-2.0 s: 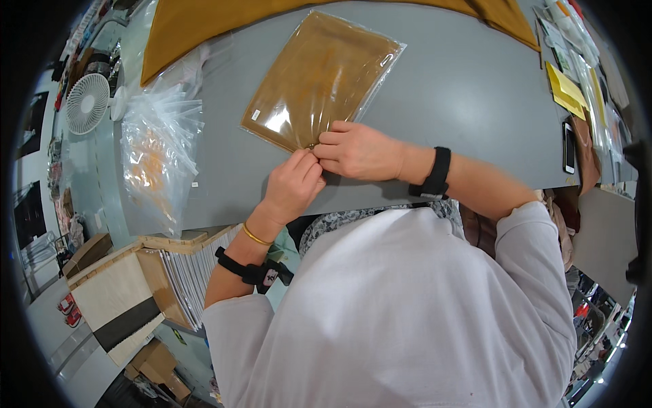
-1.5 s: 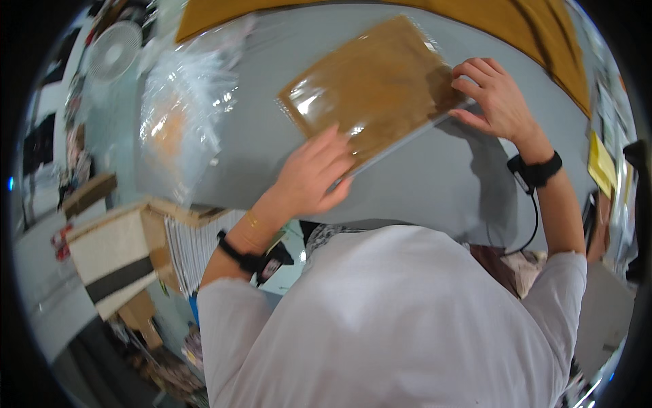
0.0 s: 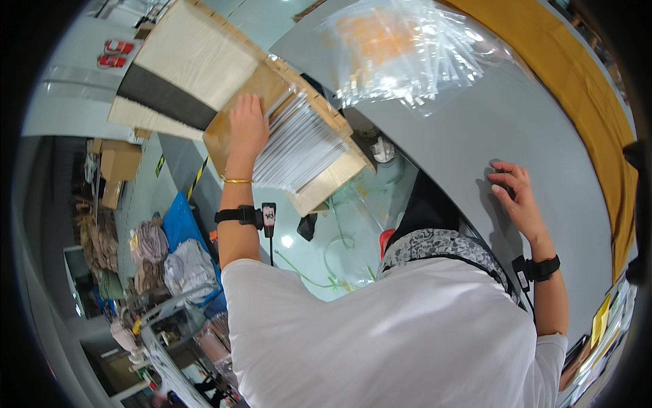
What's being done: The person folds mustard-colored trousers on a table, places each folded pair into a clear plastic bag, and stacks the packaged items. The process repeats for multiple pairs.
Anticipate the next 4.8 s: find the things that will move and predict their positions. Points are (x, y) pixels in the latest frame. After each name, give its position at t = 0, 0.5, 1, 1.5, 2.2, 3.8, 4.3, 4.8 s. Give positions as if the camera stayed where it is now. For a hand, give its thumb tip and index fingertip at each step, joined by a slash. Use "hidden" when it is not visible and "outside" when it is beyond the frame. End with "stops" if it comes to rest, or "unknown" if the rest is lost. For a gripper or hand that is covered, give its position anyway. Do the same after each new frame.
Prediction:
mustard garment: (576, 97) (576, 97) (577, 111) (587, 113) (563, 167) hidden (550, 97) (583, 57)
left hand: (267, 115)/(254, 91) (273, 93)/(263, 70) (563, 115)/(555, 124) (570, 70)/(570, 86) (462, 14)/(467, 12) unknown
right hand: (496, 190)/(493, 181) (564, 195)/(564, 190) (600, 199)/(600, 195) (620, 205)/(623, 203) (546, 384)/(553, 382) unknown

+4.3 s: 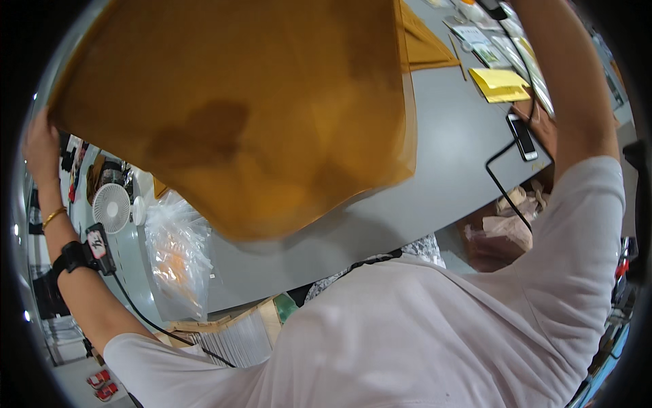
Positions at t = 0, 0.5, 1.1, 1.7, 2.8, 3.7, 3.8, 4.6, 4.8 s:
mustard garment: (260, 107) (217, 67) (318, 195) (314, 181) (345, 174) (307, 199) (306, 199) (322, 171) (322, 171)
left hand: (54, 122)/(52, 106) (59, 283)/(45, 276) (211, 289)/(210, 284) (240, 283)/(228, 261) (293, 232)/(263, 199) (290, 229)/(268, 203) (297, 235)/(275, 204) (248, 364)/(258, 354) (177, 240)/(181, 234)

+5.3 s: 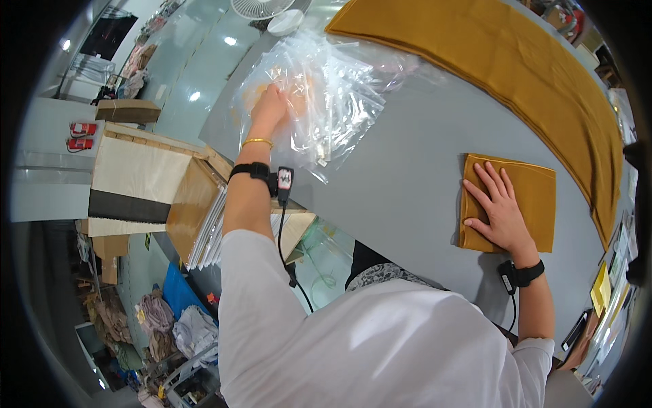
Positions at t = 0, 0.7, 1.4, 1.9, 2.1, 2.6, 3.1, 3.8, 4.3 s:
mustard garment: (507, 203) (507, 203) (507, 203) (496, 200) (481, 196) (508, 233) (466, 175) (471, 166) (475, 172)
clear plastic bag: (295, 107) (493, 185) (471, 267) (477, 102) (465, 115) (455, 175) (489, 181) (479, 171) (480, 174)
left hand: (291, 90)/(279, 91) (417, 199)/(423, 196) (404, 235)/(418, 227) (466, 168)/(479, 135) (455, 179)/(469, 145) (439, 215)/(450, 206) (470, 208)/(493, 202) (468, 264)/(484, 223) (460, 268)/(475, 231)
right hand: (467, 220)/(468, 180) (464, 241)/(473, 230) (496, 283)/(504, 267) (510, 195)/(536, 177) (458, 193)/(486, 174) (509, 235)/(519, 224) (449, 185)/(467, 159) (462, 198)/(456, 174) (453, 194)/(441, 173)

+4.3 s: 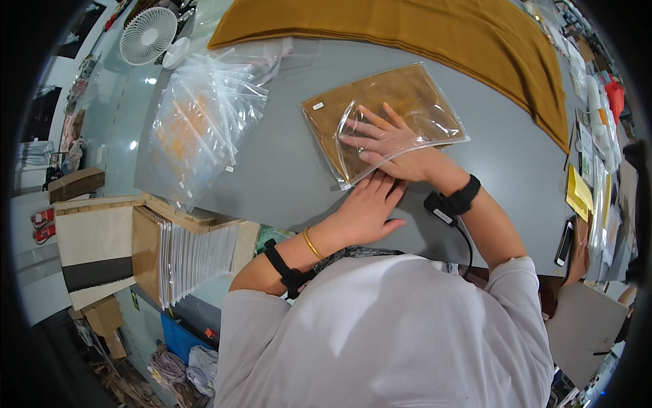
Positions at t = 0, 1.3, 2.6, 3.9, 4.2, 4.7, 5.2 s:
mustard garment: (382, 122) (390, 127) (390, 127) (390, 127) (390, 127) (394, 139) (403, 145)
clear plastic bag: (385, 122) (390, 127) (390, 127) (390, 127) (390, 127) (394, 139) (403, 145)
folded brown cloth: (578, 253) (578, 253) (592, 237) (590, 246) (585, 243) stops
dark gray fabric scrap: hidden hidden (575, 228) hidden (590, 193) (580, 105) (580, 105)
left hand: (402, 221)/(403, 180) (340, 140)/(352, 106) (343, 141)/(345, 108) (354, 153)/(352, 117) unknown
right hand: (363, 153)/(347, 137) (554, 188)/(565, 186) (596, 250)/(596, 243) (580, 232)/(582, 231) (604, 202)/(599, 202) (536, 122)/(535, 112) (473, 163)/(476, 145)

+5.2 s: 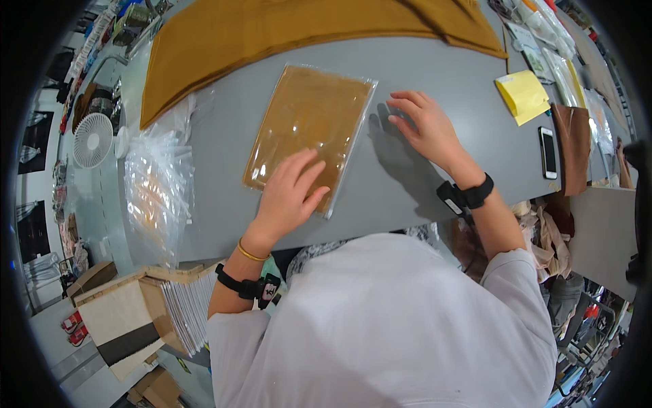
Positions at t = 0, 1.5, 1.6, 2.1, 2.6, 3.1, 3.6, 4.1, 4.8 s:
mustard garment: (310, 138) (310, 134) (313, 135) (305, 136) (193, 323) (160, 315) (153, 315) stops
clear plastic bag: (310, 138) (310, 134) (313, 135) (305, 136) (193, 323) (160, 315) (153, 315) stops
mustard garment: (301, 22) (301, 22) (301, 22) (301, 22) (301, 22) (301, 22) (301, 22) outside (339, 60)
left hand: (323, 190)/(321, 164) (336, 161)/(321, 123) (337, 162)/(321, 123) (264, 212)/(256, 225) (207, 345)/(195, 321) (174, 328)/(186, 314) (168, 284)/(188, 294) (267, 46)/(286, 65) (139, 165)/(150, 158)
right hand: (391, 119)/(386, 100) (330, 131)/(307, 98) (331, 131)/(311, 99) (338, 113)/(312, 87) (264, 220)/(239, 200) (274, 216)/(245, 199) (367, 67)/(368, 62) (458, 21)/(454, 23) (457, 182)/(458, 174)

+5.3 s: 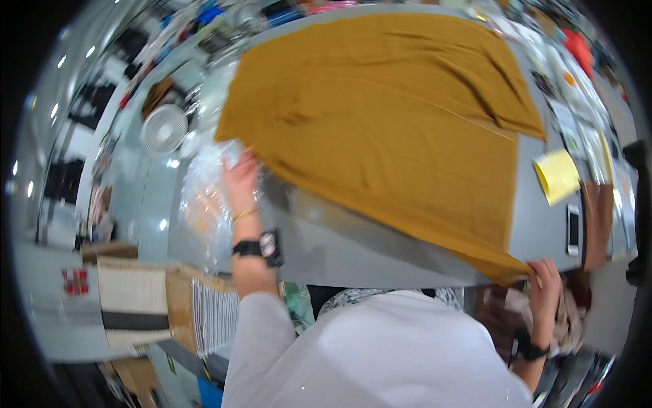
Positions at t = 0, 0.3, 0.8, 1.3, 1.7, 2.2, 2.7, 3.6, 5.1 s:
mustard garment: (397, 168) (397, 136) (382, 147) (423, 119) (396, 47) (375, 68) (371, 22) (396, 197) (416, 187)
left hand: (225, 155)/(240, 153) (260, 121)/(260, 126) (297, 124)/(297, 104) (363, 217)/(357, 196) (134, 135)/(131, 117) (164, 19)/outside (112, 173)/(108, 153) (269, 182)/(272, 178) (336, 198)/(332, 184)
right hand: (534, 272)/(532, 265) (575, 287)/(576, 282) (439, 116)/(431, 113) (470, 40)/(465, 31) unknown

